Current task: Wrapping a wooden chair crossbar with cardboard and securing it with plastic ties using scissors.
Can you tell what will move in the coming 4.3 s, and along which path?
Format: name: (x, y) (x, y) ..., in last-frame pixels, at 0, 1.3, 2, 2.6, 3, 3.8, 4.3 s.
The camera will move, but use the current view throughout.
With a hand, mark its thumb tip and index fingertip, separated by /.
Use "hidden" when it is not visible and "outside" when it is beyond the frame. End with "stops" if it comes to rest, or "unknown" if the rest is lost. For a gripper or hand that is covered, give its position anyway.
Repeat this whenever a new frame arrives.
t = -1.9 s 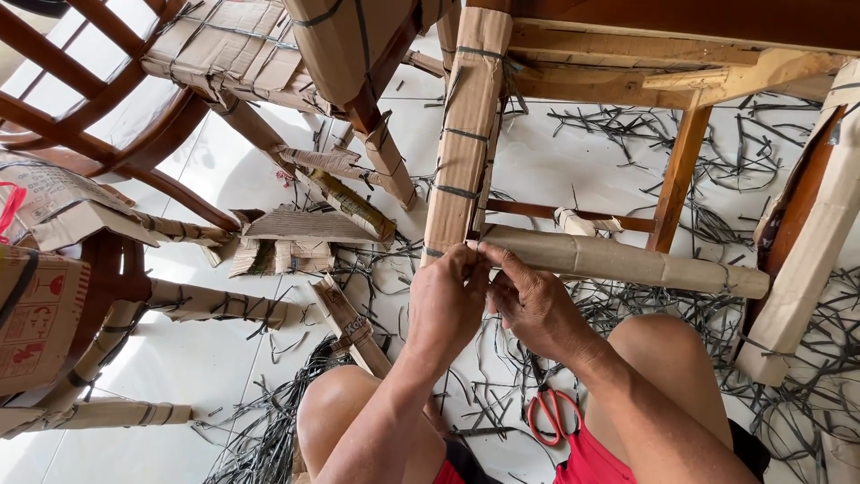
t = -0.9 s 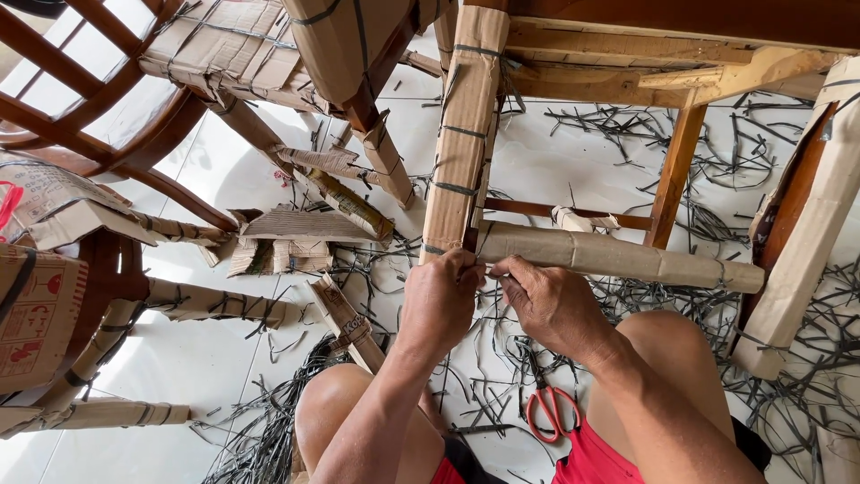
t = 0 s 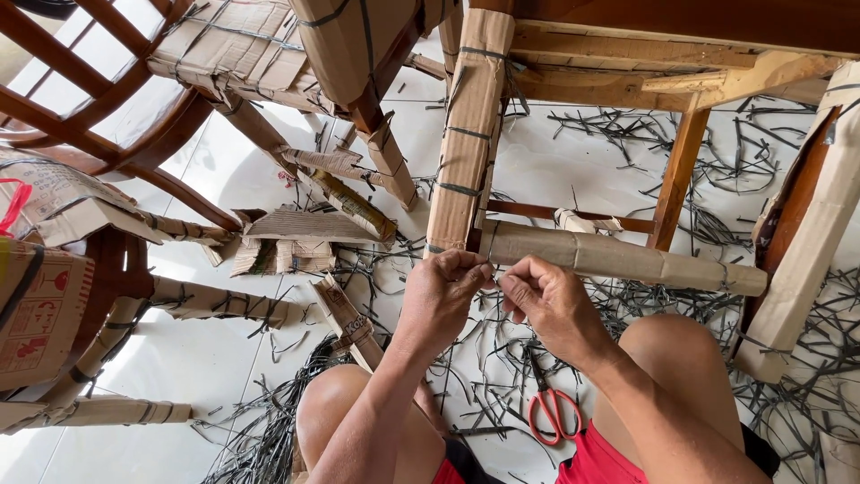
dark plastic tie strip: (492, 265) (491, 261) (499, 252) (487, 253) (496, 257) (490, 254) (495, 247)
left hand: (488, 271)/(495, 270) (482, 266)/(468, 238) (477, 248)/(480, 252) (478, 211)/(497, 214) (496, 212)/(514, 215) (469, 265)/(473, 255) (498, 262)/(492, 284)
right hand: (501, 280)/(498, 290) (488, 275)/(497, 281) (534, 249)/(526, 259) (485, 279)/(483, 296) (492, 278)/(486, 294) (495, 273)/(498, 314) (493, 264)/(490, 295)

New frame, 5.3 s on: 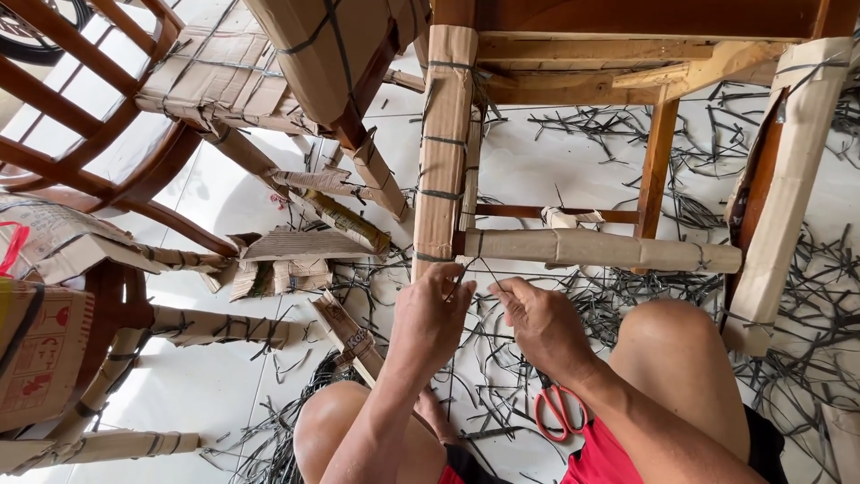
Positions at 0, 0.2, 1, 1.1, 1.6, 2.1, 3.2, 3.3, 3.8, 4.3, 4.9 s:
left hand: (468, 286)/(459, 271) (468, 275)/(471, 282) (458, 293)/(473, 280) (461, 298)/(475, 286) (457, 269)/(480, 262) (472, 267)/(494, 266) (461, 279)/(479, 283) (463, 262)/(475, 258) (458, 289)/(473, 293) (470, 272)/(481, 270) (476, 321)/(491, 325)
right hand: (502, 290)/(492, 296) (507, 295)/(498, 293) (503, 297)/(483, 290) (500, 294)/(483, 285) (491, 287)/(473, 282) (493, 288)/(482, 273) (487, 291)/(479, 284) (483, 288)/(477, 279) (497, 290)/(481, 282) (488, 298)/(474, 289) (481, 285)/(462, 284)

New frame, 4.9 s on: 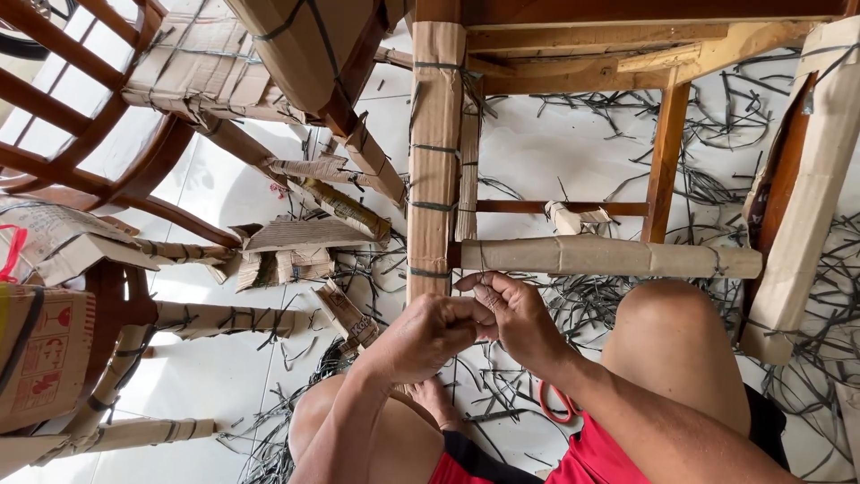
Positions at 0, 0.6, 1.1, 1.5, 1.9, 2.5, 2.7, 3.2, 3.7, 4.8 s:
left hand: (476, 333)/(493, 336) (459, 251)/(469, 242) (460, 280)/(476, 274) (477, 284)/(488, 290) (459, 275)/(462, 282) (475, 286)/(486, 273) (482, 292)/(487, 274) (482, 275)/(476, 284) (478, 270)/(479, 274) (462, 264)/(474, 259)
right hand: (482, 288)/(462, 287) (488, 287)/(477, 268) (496, 282)/(482, 262) (499, 290)/(491, 278) (510, 292)/(502, 289) (491, 286)/(489, 288) (494, 280)/(491, 280) (491, 274)/(486, 265) stops

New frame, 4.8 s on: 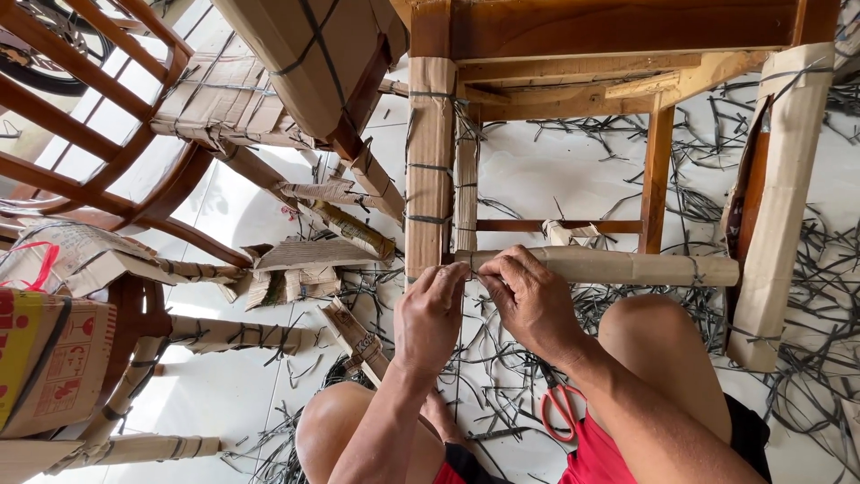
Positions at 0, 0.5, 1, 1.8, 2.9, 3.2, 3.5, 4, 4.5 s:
left hand: (458, 272)/(469, 268) (455, 276)/(459, 268) (443, 289)/(453, 276) (466, 293)/(471, 292) (464, 272)/(471, 276) (461, 290)/(473, 282) (464, 287)/(447, 257) (462, 277)/(436, 259) (456, 317)/(460, 293)
right hand: (483, 275)/(482, 276) (486, 274)/(483, 260) (459, 293)/(462, 294) (474, 284)/(475, 287) (488, 285)/(487, 285) (487, 286)/(486, 285) (485, 278)/(482, 277) (475, 286)/(477, 275) (484, 256)/(483, 256)

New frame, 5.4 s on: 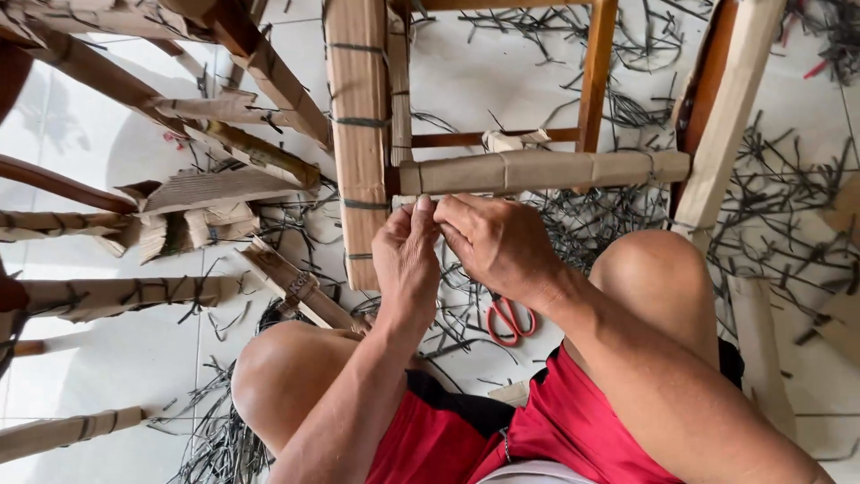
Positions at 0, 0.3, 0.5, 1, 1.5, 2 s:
red-handled scissors: (503, 308) (503, 308) (503, 308) (495, 304) (496, 299) (524, 276)
left hand: (429, 196)/(446, 208) (439, 197)/(452, 213) (442, 199)/(450, 215) (436, 194)/(443, 211) (417, 209)/(427, 219) (409, 212)/(437, 229)
right hand: (445, 226)/(436, 223) (485, 265)/(489, 267) (510, 310)/(513, 321) (510, 319)/(512, 306) (511, 325)/(508, 285) (529, 293)/(501, 274)

